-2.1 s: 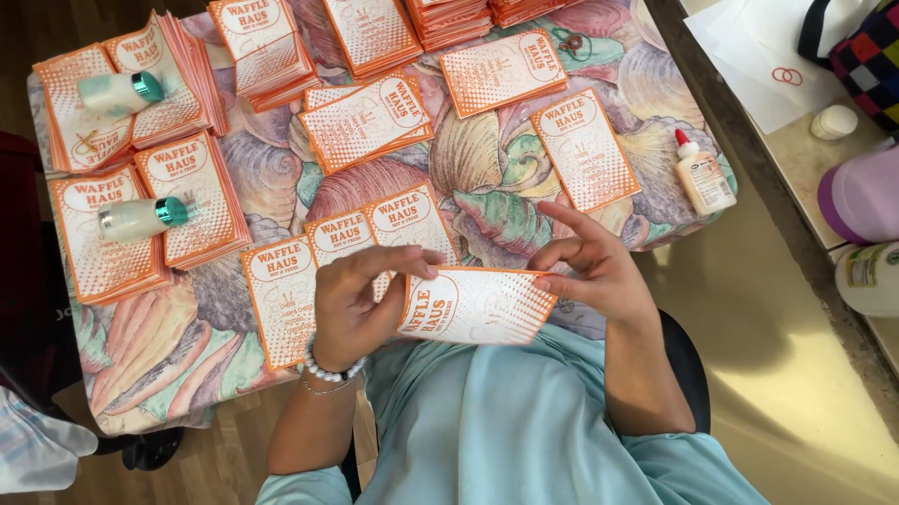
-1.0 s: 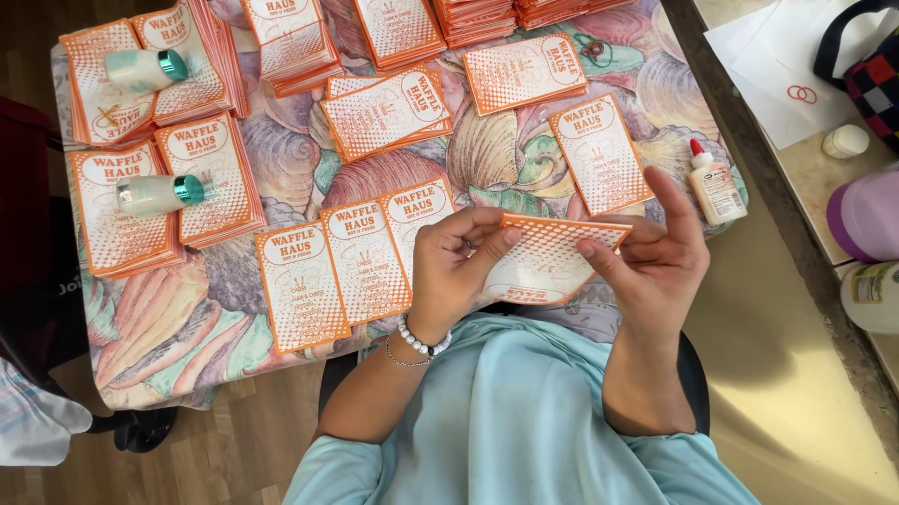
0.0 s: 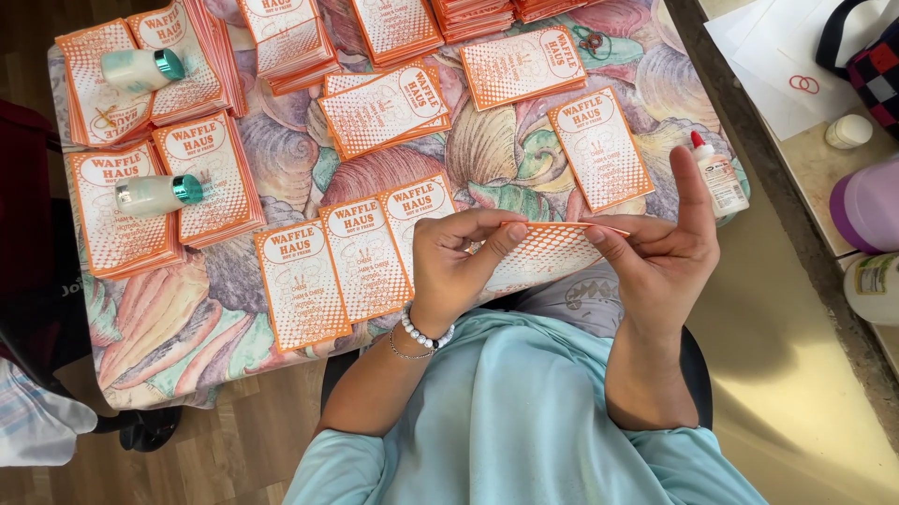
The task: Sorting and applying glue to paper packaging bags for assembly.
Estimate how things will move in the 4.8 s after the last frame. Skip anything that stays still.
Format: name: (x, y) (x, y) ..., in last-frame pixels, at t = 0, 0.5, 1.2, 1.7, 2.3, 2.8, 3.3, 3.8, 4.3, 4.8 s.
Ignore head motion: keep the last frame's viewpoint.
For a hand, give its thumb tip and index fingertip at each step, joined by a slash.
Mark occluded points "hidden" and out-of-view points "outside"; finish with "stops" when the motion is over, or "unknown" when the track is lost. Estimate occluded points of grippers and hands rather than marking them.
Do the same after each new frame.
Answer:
orange and white Waffle Haus paper bag: (545, 252) (542, 253) (496, 241) (504, 236) (526, 244) (545, 230) (550, 219) (561, 233) (560, 248) (545, 237)
left hand: (522, 228)/(523, 220) (512, 221)/(513, 218) (457, 217)/(453, 211) (468, 219)/(468, 218) (523, 232)/(526, 225) (493, 218)/(493, 214) (462, 201)/(464, 195) (490, 204)/(489, 191) (486, 215)/(481, 213) (468, 208)/(464, 205)
right hand: (593, 231)/(691, 154) (577, 235)/(646, 152) (689, 168)/(682, 187) (550, 209)/(553, 207) (532, 220)/(534, 221) (616, 217)/(632, 172) (611, 208)/(669, 147) (620, 215)/(698, 150) (630, 206)/(704, 155) (627, 205)/(699, 152)

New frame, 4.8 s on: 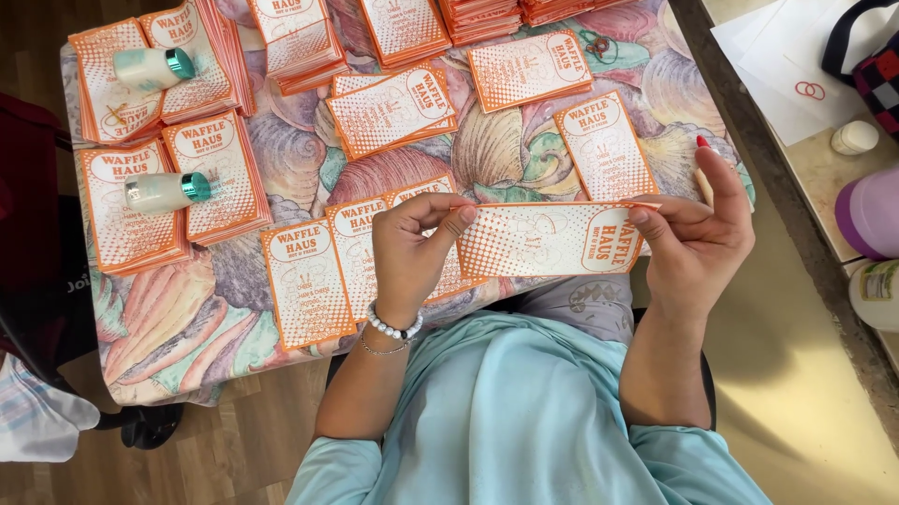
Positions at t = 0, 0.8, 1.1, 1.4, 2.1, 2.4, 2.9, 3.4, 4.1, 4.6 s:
orange and white Waffle Haus paper bag: (551, 238) (525, 224) (509, 247) (538, 247) (535, 236) (533, 236) (534, 238) (542, 235) (459, 179) (643, 141)
left hand: (474, 209)/(470, 206) (479, 206)/(477, 198) (486, 209)/(484, 206) (480, 216)/(477, 214) (455, 214)/(450, 211) (453, 219)/(448, 216) (451, 216)/(446, 214) (457, 212)/(455, 212) (367, 174)/(368, 173) (491, 226)/(448, 179)
right hand: (632, 208)/(705, 155) (541, 214)/(562, 167) (506, 212)/(516, 216) (601, 202)/(613, 209) (610, 198)/(697, 137) (624, 196)/(694, 134) (621, 193)/(700, 117) (642, 180)/(712, 114) (662, 183)/(641, 185) (630, 174)/(674, 161)

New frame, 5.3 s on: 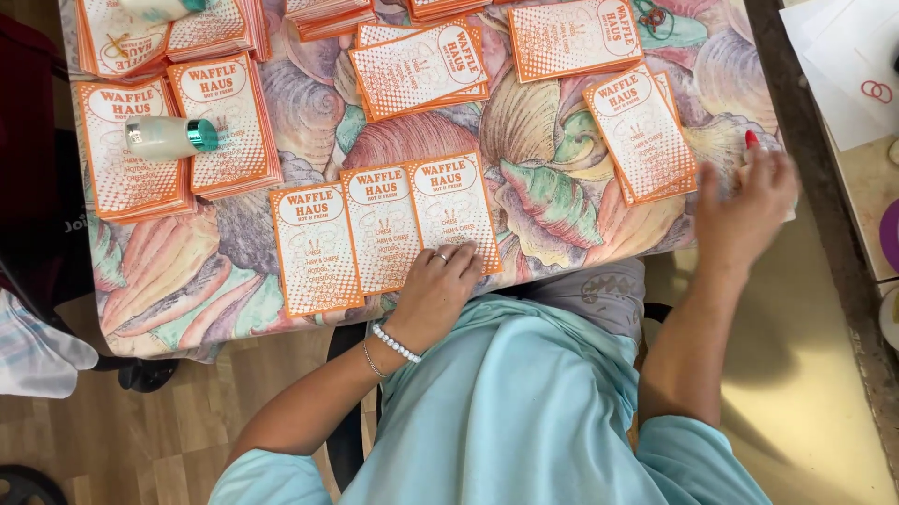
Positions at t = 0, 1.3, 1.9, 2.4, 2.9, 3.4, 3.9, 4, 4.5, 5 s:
orange and white Waffle Haus paper bag: (454, 215) (513, 181) (522, 172) stops
white glue bottle with red nozzle: (760, 175) (586, 180) (596, 208) (475, 234) (455, 244) (470, 246) (479, 239) (478, 240) (477, 238) (507, 224)
left hand: (477, 272)/(478, 259) (491, 258)/(466, 266) (457, 257)/(478, 237) (459, 263)/(467, 249) (452, 268)/(471, 252) (452, 269)/(472, 257) stops
right hand: (707, 160)/(755, 145) (574, 192)/(591, 177) (635, 197)/(656, 173) (520, 232)/(538, 206) (504, 240)/(527, 213) (518, 245)/(542, 219) (527, 237)/(548, 214) (527, 237)/(547, 214) (527, 234)/(547, 212) (568, 217)/(586, 199)

